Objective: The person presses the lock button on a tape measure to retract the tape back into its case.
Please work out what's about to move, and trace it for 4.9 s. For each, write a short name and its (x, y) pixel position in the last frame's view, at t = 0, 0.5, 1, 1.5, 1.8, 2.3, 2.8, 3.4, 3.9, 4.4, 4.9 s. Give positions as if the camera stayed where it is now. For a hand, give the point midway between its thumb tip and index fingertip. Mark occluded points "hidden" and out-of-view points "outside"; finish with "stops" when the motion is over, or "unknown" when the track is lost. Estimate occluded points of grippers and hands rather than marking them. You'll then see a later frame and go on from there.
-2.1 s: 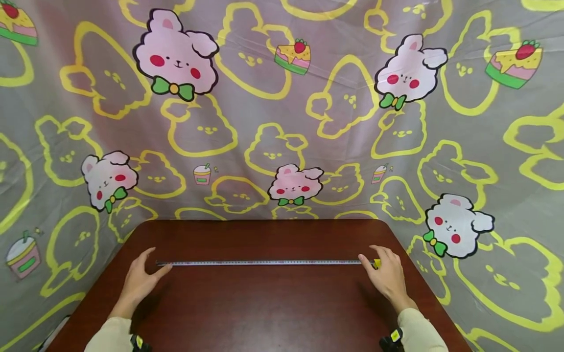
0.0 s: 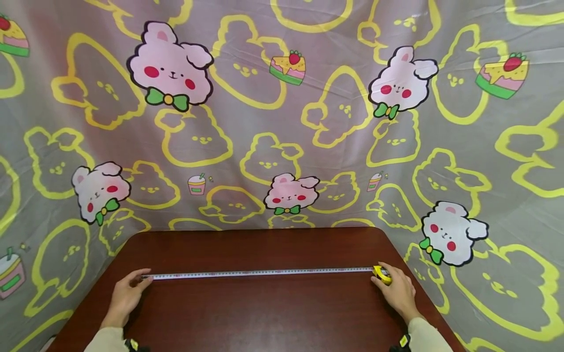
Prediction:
yellow tape measure: (382, 274) (387, 271) (390, 263) (397, 257) (399, 256) (398, 257) (398, 257) (396, 256) (394, 257) (389, 258) (383, 255)
left hand: (149, 275) (143, 273) (137, 266) (134, 258) (134, 255) (135, 251) (133, 252) (134, 252) (137, 253) (143, 254) (149, 256)
right hand: (376, 271) (379, 267) (379, 258) (385, 253) (386, 252) (388, 252) (387, 252) (385, 252) (382, 252) (376, 253) (371, 253)

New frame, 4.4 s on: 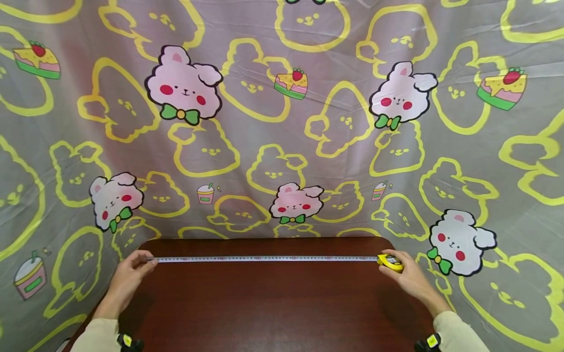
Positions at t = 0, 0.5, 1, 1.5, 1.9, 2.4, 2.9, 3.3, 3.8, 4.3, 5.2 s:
yellow tape measure: (390, 263) (385, 262) (380, 262) (375, 264) (372, 265) (367, 265) (358, 267) (353, 267) (348, 267) (344, 267) (333, 268)
left hand: (154, 259) (159, 261) (166, 261) (174, 261) (182, 261) (190, 264) (197, 265) (204, 265) (210, 267) (215, 266) (218, 266)
right hand: (381, 261) (375, 261) (370, 261) (365, 262) (362, 264) (358, 266) (348, 266) (342, 266) (337, 267) (332, 268) (323, 268)

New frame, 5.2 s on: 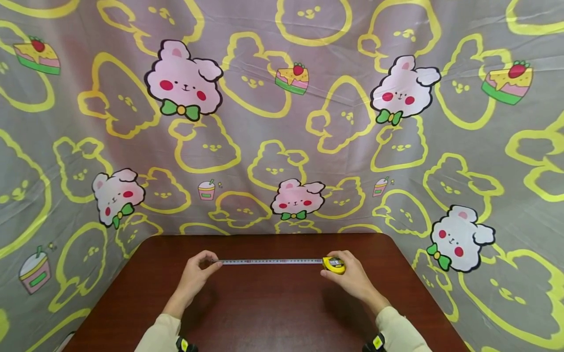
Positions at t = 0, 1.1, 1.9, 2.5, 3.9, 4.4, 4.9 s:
yellow tape measure: (334, 265) (324, 265) (318, 266) (309, 267) (295, 266) (291, 267) (286, 265)
left hand: (219, 263) (225, 264) (229, 264) (235, 263) (249, 263) (255, 263) (262, 262)
right hand: (324, 266) (314, 267) (308, 267) (300, 268) (284, 269) (281, 268) (276, 268)

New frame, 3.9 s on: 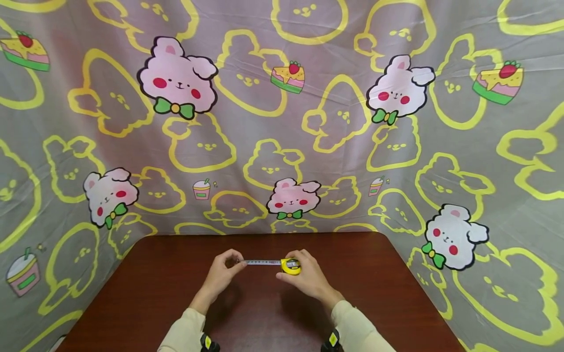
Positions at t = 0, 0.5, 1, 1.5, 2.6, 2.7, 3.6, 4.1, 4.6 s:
yellow tape measure: (291, 266) (287, 266) (282, 265) (279, 265) (275, 266) (275, 266) (289, 273) (288, 284) (287, 287)
left hand: (244, 263) (250, 263) (258, 262) (263, 262) (264, 261) (263, 262) (253, 263) stops
right hand: (280, 269) (277, 268) (272, 267) (268, 267) (264, 269) (264, 269) (279, 274) (279, 287) (279, 291)

